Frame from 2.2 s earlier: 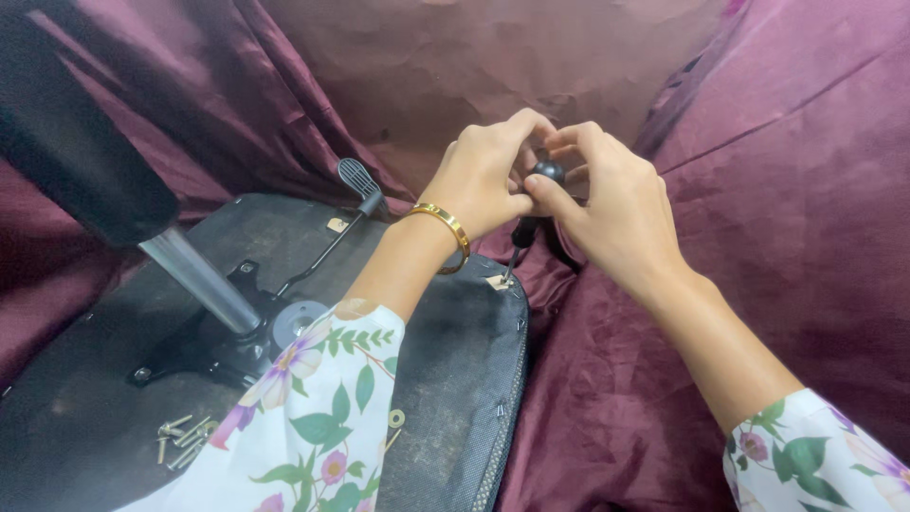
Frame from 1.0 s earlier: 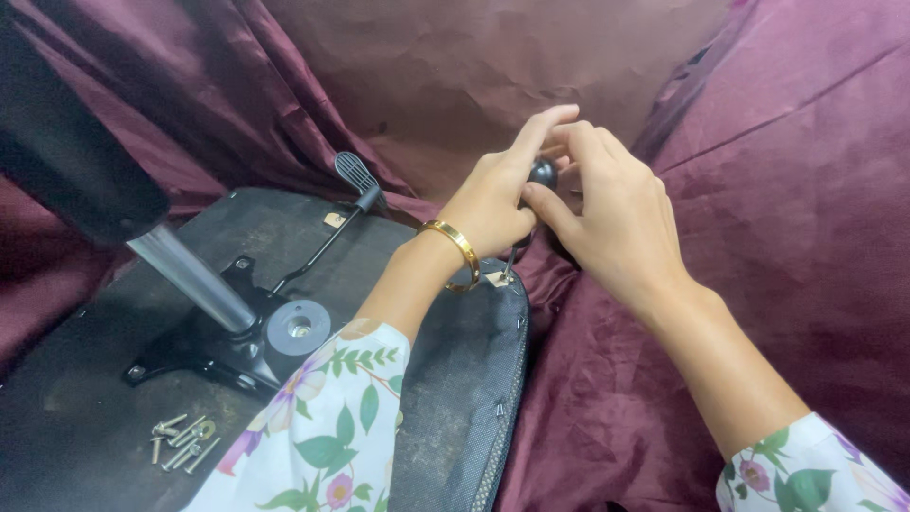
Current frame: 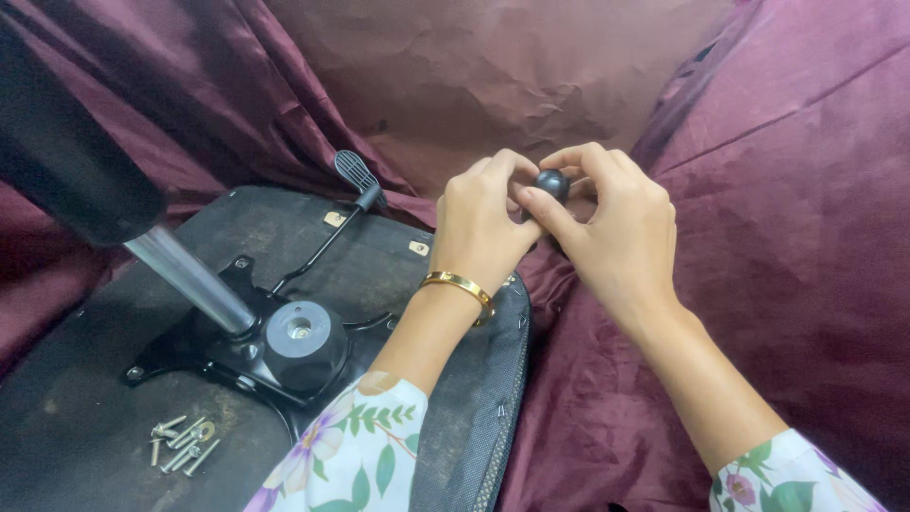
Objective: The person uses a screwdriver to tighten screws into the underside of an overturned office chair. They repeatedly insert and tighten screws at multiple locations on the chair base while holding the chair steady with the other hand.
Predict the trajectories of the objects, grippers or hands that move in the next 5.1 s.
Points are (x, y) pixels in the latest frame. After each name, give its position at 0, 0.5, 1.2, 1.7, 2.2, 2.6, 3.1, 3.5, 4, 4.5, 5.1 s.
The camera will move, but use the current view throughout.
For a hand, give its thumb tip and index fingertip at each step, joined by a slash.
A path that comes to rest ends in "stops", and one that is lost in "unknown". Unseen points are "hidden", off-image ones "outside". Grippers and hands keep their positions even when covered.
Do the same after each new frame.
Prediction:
left hand: (551, 204)/(530, 173) (553, 221)/(542, 152) (544, 216)/(516, 179) (543, 217)/(528, 164) (536, 215)/(521, 158) (537, 207)/(533, 164) (551, 210)/(541, 160) (539, 227)/(530, 159) (550, 226)/(550, 146) (556, 221)/(556, 149) (540, 226)/(538, 134)
right hand: (526, 189)/(552, 167) (550, 188)/(554, 153) (536, 194)/(564, 171) (536, 192)/(557, 164) (544, 198)/(542, 162) (545, 193)/(549, 168) (538, 196)/(551, 166) (527, 214)/(556, 185) (545, 204)/(563, 179) (557, 208)/(552, 173) (544, 210)/(541, 170)

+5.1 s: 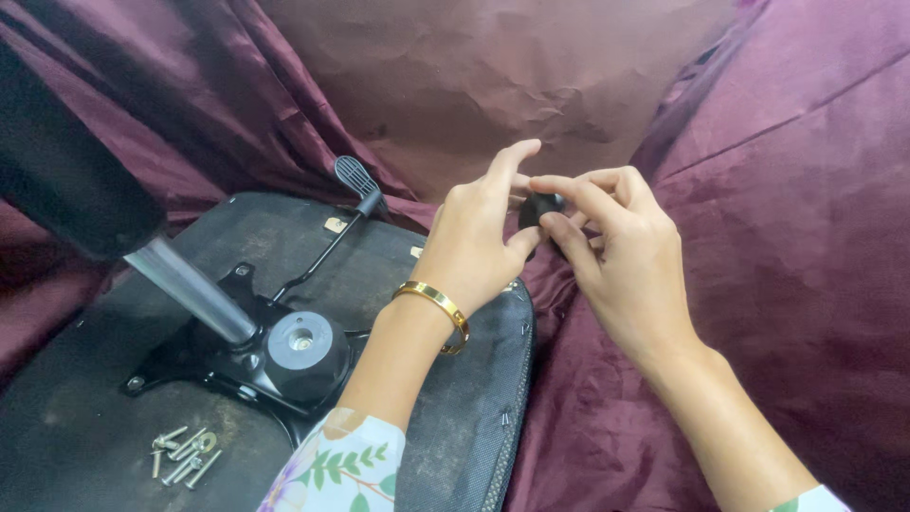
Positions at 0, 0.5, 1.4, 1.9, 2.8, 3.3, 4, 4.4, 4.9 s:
left hand: (540, 232)/(537, 138) (554, 233)/(547, 161) (547, 233)/(543, 153) (545, 229)/(545, 156) (546, 222)/(546, 154) (545, 216)/(522, 177) (551, 226)/(534, 198) stops
right hand: (545, 216)/(542, 175) (545, 221)/(539, 191) (534, 217)/(551, 184) (540, 215)/(558, 177) (532, 215)/(544, 180) (523, 209)/(543, 176) (540, 212)/(573, 183) (533, 207)/(554, 176) (531, 211)/(538, 176)

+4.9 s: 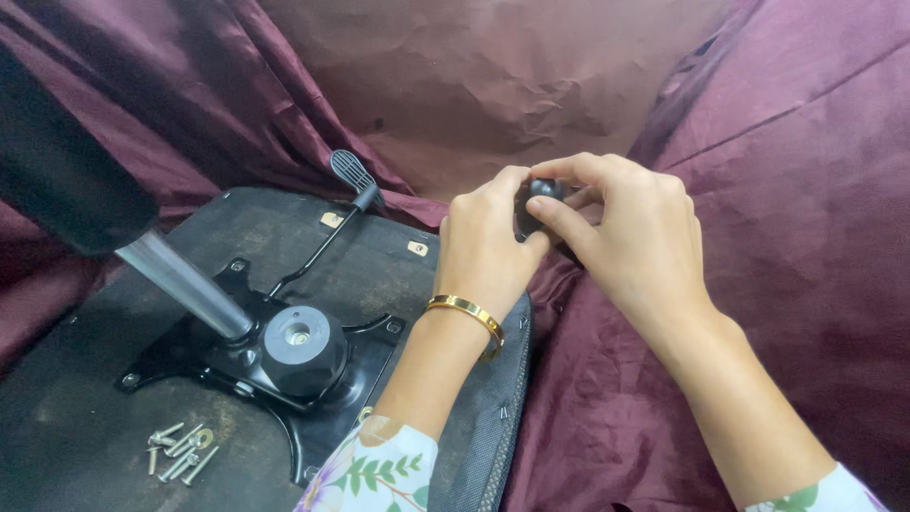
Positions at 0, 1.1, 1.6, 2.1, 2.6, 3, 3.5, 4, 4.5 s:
left hand: (554, 223)/(534, 183) (543, 228)/(531, 170) (549, 224)/(534, 165) (541, 230)/(528, 157) (544, 223)/(526, 150) (552, 233)/(532, 152) (555, 231)/(536, 148) (556, 229)/(535, 160) (566, 225)/(542, 183)
right hand: (533, 203)/(540, 168) (530, 211)/(536, 172) (527, 204)/(571, 186) (524, 205)/(551, 175) (533, 207)/(537, 174) (526, 205)/(539, 163) (533, 210)/(561, 182) (534, 192)/(570, 172) (556, 202)/(553, 169)

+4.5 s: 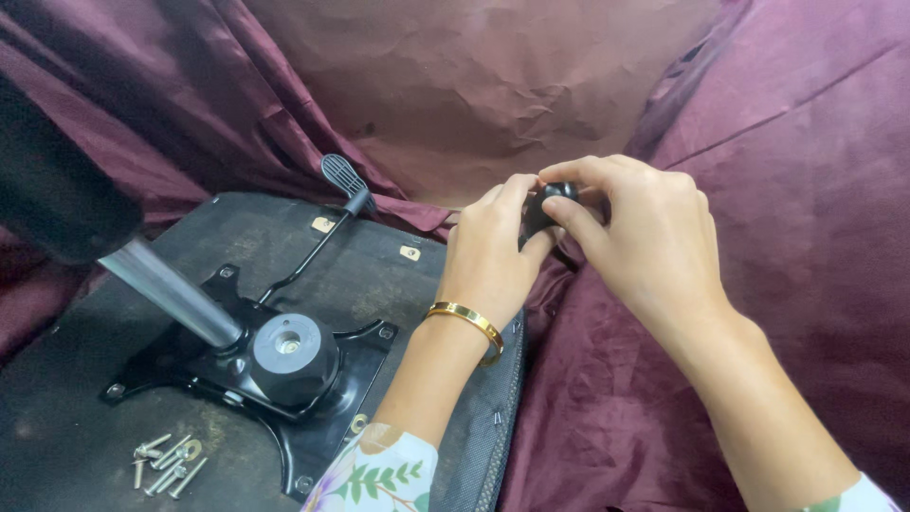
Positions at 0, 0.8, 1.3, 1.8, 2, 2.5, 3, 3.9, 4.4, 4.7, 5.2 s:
left hand: (561, 230)/(538, 188) (556, 236)/(538, 200) (554, 234)/(534, 191) (558, 231)/(535, 197) (559, 226)/(541, 177) (564, 226)/(537, 174) (550, 216)/(533, 177) (554, 225)/(529, 163) (566, 231)/(535, 160) (559, 223)/(532, 160) (528, 219)/(527, 158)
right hand: (552, 207)/(549, 174) (532, 208)/(549, 177) (536, 216)/(536, 180) (557, 209)/(539, 176) (534, 202)/(554, 171) (559, 203)/(558, 174) (549, 208)/(534, 171) (534, 212)/(545, 185) (560, 209)/(556, 174) (534, 213)/(566, 186) (522, 221)/(555, 192)

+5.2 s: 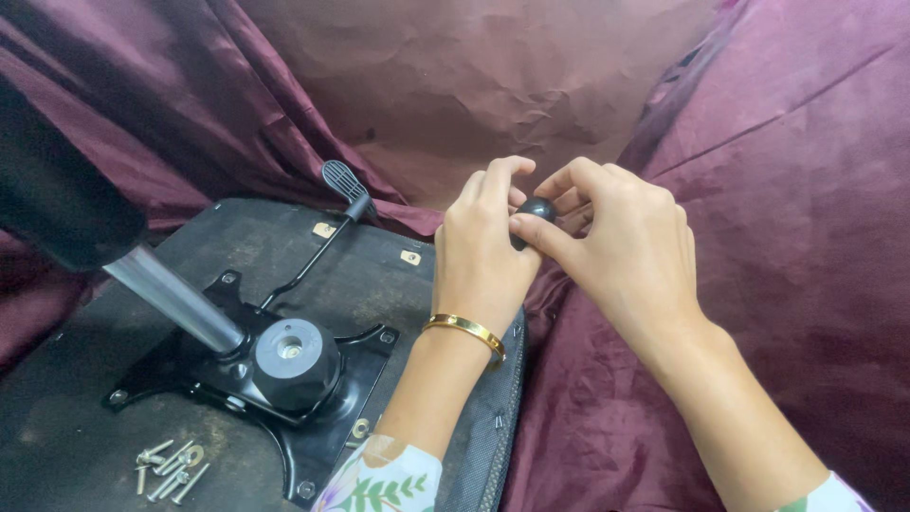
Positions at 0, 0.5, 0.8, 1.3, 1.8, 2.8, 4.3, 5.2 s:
left hand: (526, 222)/(524, 162) (534, 226)/(524, 166) (536, 223)/(514, 131) (546, 219)/(508, 133) (551, 245)/(534, 145) (545, 245)/(536, 202) (545, 240)/(536, 178) (531, 245)/(533, 179)
right hand: (520, 224)/(553, 195) (517, 218)/(556, 193) (533, 217)/(529, 182) (553, 214)/(564, 185) (547, 218)/(557, 178) (533, 236)/(550, 203) (543, 226)/(546, 192) (532, 236)/(558, 209)

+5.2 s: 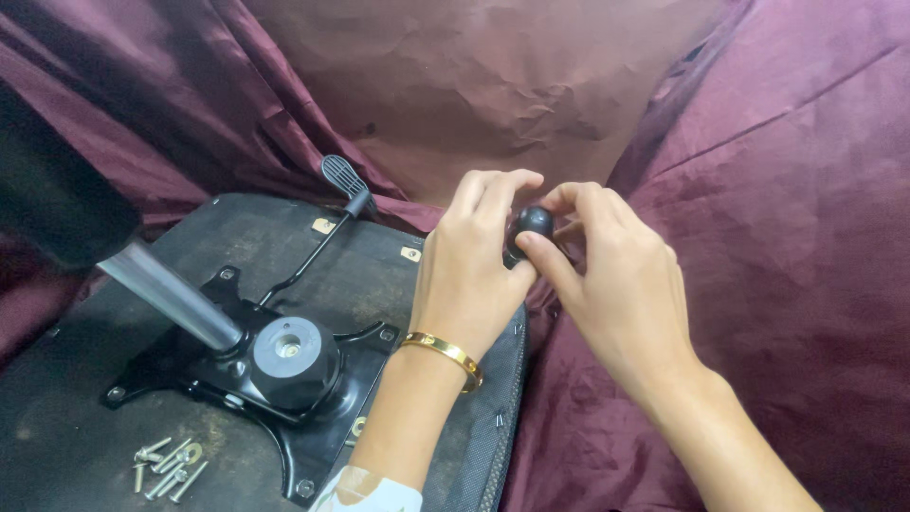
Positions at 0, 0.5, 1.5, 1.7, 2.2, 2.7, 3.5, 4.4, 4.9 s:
left hand: (528, 246)/(531, 177) (534, 239)/(522, 162) (523, 246)/(537, 165) (535, 250)/(545, 156) (536, 249)/(535, 167) (540, 251)/(533, 158) (539, 238)/(530, 164) (531, 245)/(527, 141) (533, 244)/(532, 149)
right hand: (529, 236)/(556, 208) (546, 229)/(544, 181) (513, 233)/(534, 196) (524, 229)/(529, 190) (529, 230)/(536, 186) (525, 228)/(565, 206) (548, 230)/(541, 184) (523, 221)/(552, 198) (528, 225)/(533, 191)

